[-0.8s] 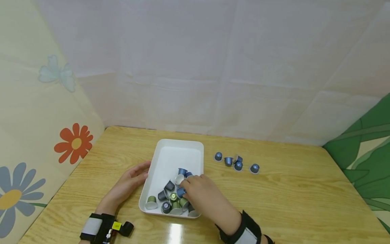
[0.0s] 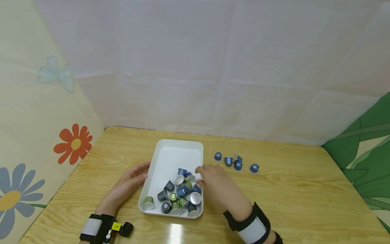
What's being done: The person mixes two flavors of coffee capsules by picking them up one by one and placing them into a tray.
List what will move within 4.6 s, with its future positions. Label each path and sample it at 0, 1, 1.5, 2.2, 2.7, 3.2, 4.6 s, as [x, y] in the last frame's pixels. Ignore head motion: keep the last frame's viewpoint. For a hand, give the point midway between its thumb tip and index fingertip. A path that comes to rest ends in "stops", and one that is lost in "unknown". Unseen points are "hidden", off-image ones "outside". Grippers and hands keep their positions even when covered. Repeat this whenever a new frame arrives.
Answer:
right hand: [205, 178] [237, 166] [242, 166] [242, 166] [242, 169] stops

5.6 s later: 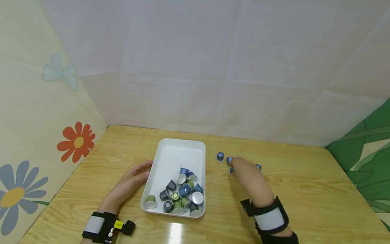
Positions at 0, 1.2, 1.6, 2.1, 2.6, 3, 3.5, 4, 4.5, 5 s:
blue coffee capsule: [232, 171] [212, 169] [205, 171] [198, 175] [192, 182] [188, 187] [187, 189] [187, 190] [190, 193] [190, 193]
right hand: [239, 172] [219, 172] [212, 175] [205, 178] [199, 184] [195, 189] [194, 191] [195, 191] [198, 184] [212, 172]

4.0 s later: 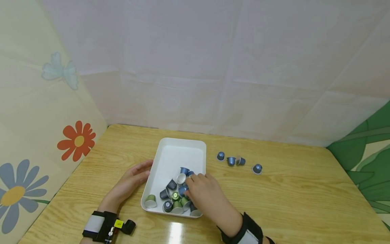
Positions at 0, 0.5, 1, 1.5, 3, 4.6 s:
right hand: [195, 190] [199, 184] [212, 172] [229, 166] [260, 165] [267, 171]

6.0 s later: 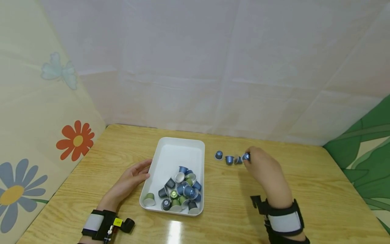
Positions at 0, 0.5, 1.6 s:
blue coffee capsule: [246, 157] [229, 161] [193, 180]
right hand: [254, 160] [237, 162] [200, 182]

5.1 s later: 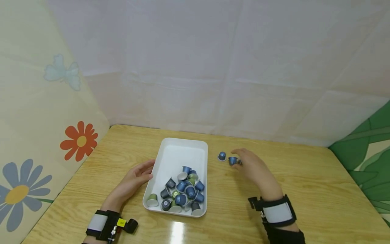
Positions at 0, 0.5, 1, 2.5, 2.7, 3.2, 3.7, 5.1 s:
blue coffee capsule: [240, 162] [240, 162] [242, 161] [243, 165] [243, 163] [234, 163] [221, 167] [179, 190]
right hand: [241, 159] [249, 159] [248, 160] [250, 165] [250, 163] [241, 164] [228, 166] [190, 191]

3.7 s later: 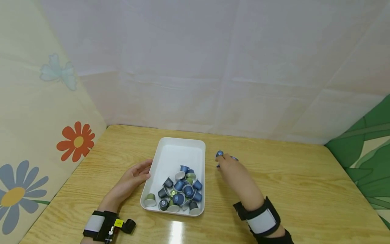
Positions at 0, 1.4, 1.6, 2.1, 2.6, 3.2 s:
blue coffee capsule: [218, 166] [177, 189] [178, 192] stops
right hand: [226, 165] [188, 190] [188, 192] [187, 193] [188, 190] [198, 175]

